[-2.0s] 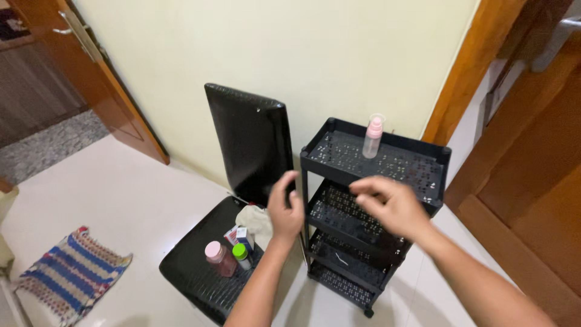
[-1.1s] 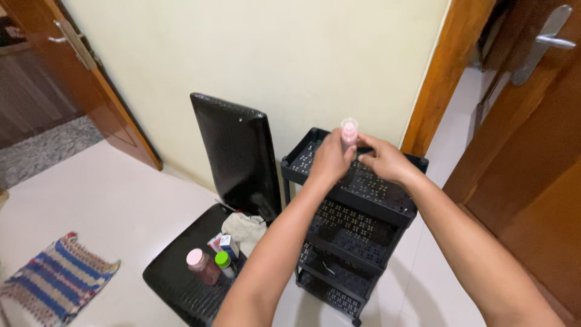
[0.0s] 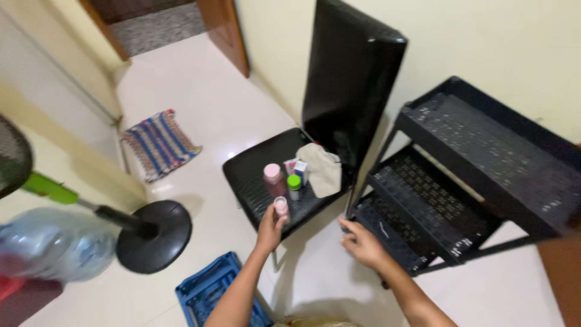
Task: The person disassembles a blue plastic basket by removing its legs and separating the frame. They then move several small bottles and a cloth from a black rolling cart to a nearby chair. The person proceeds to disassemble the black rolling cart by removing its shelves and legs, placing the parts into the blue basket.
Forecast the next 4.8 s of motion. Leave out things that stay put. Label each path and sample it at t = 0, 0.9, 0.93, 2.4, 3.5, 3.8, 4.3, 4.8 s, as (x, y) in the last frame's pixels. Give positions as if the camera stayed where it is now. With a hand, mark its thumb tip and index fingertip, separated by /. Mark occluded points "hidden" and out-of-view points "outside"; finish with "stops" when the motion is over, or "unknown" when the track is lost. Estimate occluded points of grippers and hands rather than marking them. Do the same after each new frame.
small clear spray bottle with pink top: (281, 209) (283, 193) stops
black tiered rolling cart: (427, 204) (427, 204) (427, 204) (418, 217) (410, 231) (416, 234) (417, 239) (412, 241)
black perforated shelf tray: (490, 153) (490, 153) (490, 153) (481, 159) (509, 180) (505, 176) (497, 179) (498, 182)
left hand: (285, 217)/(278, 203) (292, 203)/(278, 194) (292, 204)/(278, 195) (383, 150)/(388, 155) (389, 185)/(400, 186) (390, 182)/(397, 171) (387, 183)/(388, 173) (385, 181)/(384, 173)
right hand: (342, 242)/(340, 219) (357, 249)/(353, 231) (357, 249)/(353, 231) (554, 240)/(542, 231) (430, 198)/(443, 164) (405, 188)/(395, 152) (402, 186)/(395, 156) (419, 209)/(404, 169)

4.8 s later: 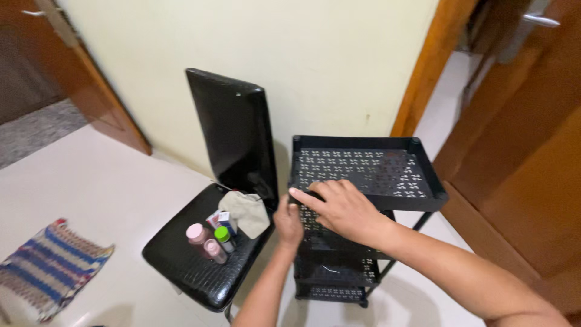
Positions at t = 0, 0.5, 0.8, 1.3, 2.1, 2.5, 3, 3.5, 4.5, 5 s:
black tiered rolling cart: (340, 243) (348, 231) (336, 230) (321, 238) (335, 270) (328, 266) (317, 263) (293, 250) (306, 249) (302, 250)
black perforated shelf tray: (363, 173) (358, 173) (354, 172) (347, 181) (337, 177) (329, 172) (325, 168) (310, 175) stops
left hand: (295, 203)/(294, 196) (317, 220)/(311, 218) (411, 237)/(409, 226) (400, 255)/(410, 253) (311, 237)/(315, 227) (307, 230)/(302, 224) (287, 224)/(295, 215) (339, 254)/(327, 239) (303, 252)/(297, 239) (259, 211)/(239, 185)
right hand: (321, 217)/(294, 190) (416, 232)/(421, 197) (412, 224)/(408, 198) (382, 245)/(383, 220) (319, 238)/(292, 224) (305, 233)/(288, 222) (321, 252)/(288, 225) (349, 244)/(333, 220) (336, 226)/(314, 214) (361, 153)/(372, 123)

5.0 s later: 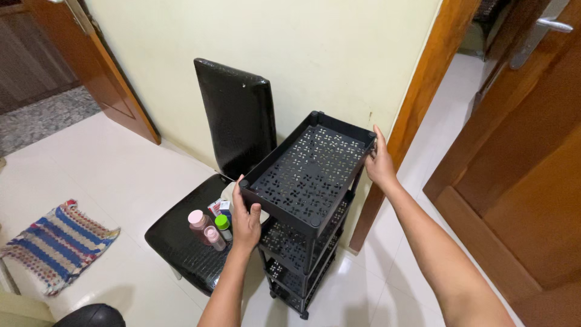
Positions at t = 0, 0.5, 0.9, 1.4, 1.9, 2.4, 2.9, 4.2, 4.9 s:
black tiered rolling cart: (300, 245) (302, 252) (310, 256) (306, 274) (300, 267) (297, 273) (294, 280) (306, 230) (313, 231)
black perforated shelf tray: (310, 171) (312, 176) (313, 181) (322, 195) (322, 209) (326, 219) (329, 215) (322, 171) (315, 164)
left hand: (258, 203)/(240, 177) (245, 189)/(250, 178) (243, 192)/(249, 183) (321, 159)/(320, 144) (365, 161)/(377, 137) (362, 163)/(371, 155) (380, 162)/(398, 146) (369, 235)/(377, 240) (257, 192)/(245, 183)
right hand: (364, 153)/(376, 124) (369, 157)/(375, 134) (367, 157)/(376, 136) (372, 154)/(368, 149) (365, 159)/(359, 161) (360, 158)/(352, 163) (378, 161)/(371, 160) (352, 230)/(371, 222) (353, 216)/(371, 212)

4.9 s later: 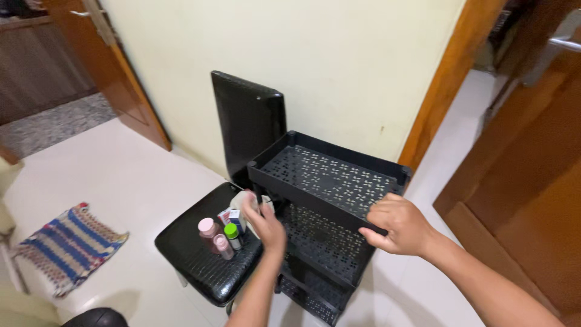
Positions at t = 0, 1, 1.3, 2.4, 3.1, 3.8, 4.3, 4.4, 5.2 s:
black tiered rolling cart: (322, 245) (330, 283) (330, 283) (330, 283) (335, 292) outside outside outside (347, 305)
black perforated shelf tray: (329, 178) (258, 244) (266, 305) outside outside stops
black plastic pole: hidden hidden hidden (272, 215) (272, 215) (303, 318) outside outside outside
left hand: (265, 203)/(253, 193) (150, 257)/(172, 231) (166, 324)/(186, 299) outside (282, 257)/(264, 241) outside/(282, 315) outside/(287, 318) outside/(290, 324) outside
right hand: (363, 231)/(381, 228) outside/(316, 326) outside outside (360, 266)/(373, 264) outside/(403, 313) outside outside outside

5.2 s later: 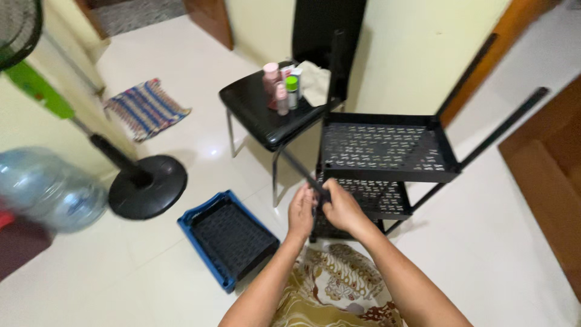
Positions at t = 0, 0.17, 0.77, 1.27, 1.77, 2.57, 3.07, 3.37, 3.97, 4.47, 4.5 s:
black tiered rolling cart: (377, 173) (377, 173) (377, 173) (377, 173) (375, 185) (364, 181) (369, 181) (369, 181) (369, 181) (379, 173) (380, 174)
black plastic pole: (304, 174) (277, 195) (240, 228) hidden hidden hidden hidden hidden hidden hidden hidden
black plastic pole: (502, 128) (502, 128) (502, 128) (502, 128) (505, 154) (528, 148) (241, 214) (241, 229) hidden hidden hidden
black plastic pole: (466, 75) (466, 75) (466, 75) (466, 75) (466, 75) (466, 75) (466, 75) (466, 75) (466, 75) (509, 106) (511, 108)
left hand: (306, 191)/(311, 180) (288, 203)/(295, 200) (254, 232)/(241, 228) (319, 195)/(299, 175) (404, 201)/(408, 186) (408, 202)/(411, 187) (252, 235)/(250, 228) (253, 233)/(237, 230) (350, 170)/(349, 159) (354, 149)/(350, 134) (359, 152)/(357, 136)
right hand: (326, 202)/(325, 187) (302, 225)/(297, 208) (337, 237)/(333, 223) (472, 179)/(490, 171) (463, 175)/(459, 168) (478, 166)/(450, 175) (326, 227)/(323, 210) (341, 229)/(337, 218) (473, 138)/(483, 122) (467, 130)/(466, 130) (467, 132)/(467, 132)

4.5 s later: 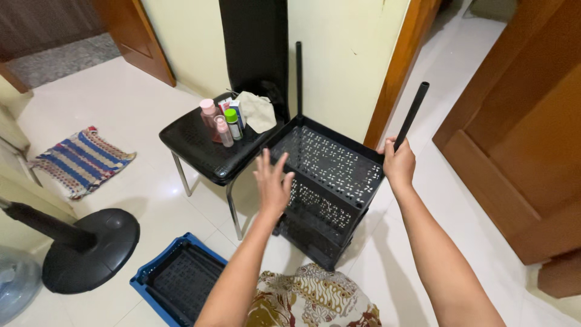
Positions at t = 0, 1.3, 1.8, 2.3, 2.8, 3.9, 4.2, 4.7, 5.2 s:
black tiered rolling cart: (325, 189) (334, 187) (330, 190) (326, 185) (326, 185) (315, 191) (317, 192) (320, 192) (313, 181)
black plastic pole: (409, 119) (402, 152) (387, 150) (230, 226) (200, 266) hidden hidden hidden hidden
black plastic pole: (299, 79) (299, 79) (299, 79) (299, 79) (299, 79) (395, 115) (402, 124) (408, 120) (292, 199)
left hand: (296, 175)/(291, 159) (318, 203)/(312, 196) (314, 208)/(317, 191) (241, 259)/(240, 259) (219, 257)/(194, 260) (265, 165)/(262, 172) (297, 194)/(296, 190) (306, 205)/(299, 206) (280, 216)/(277, 201)
right hand: (388, 140)/(388, 140) (378, 168)/(376, 169) (356, 156)/(342, 165) (252, 255)/(255, 222) (275, 258)/(270, 240) (379, 144)/(377, 139) (383, 150)/(387, 140) (390, 148)/(389, 136) (297, 210)/(290, 188)

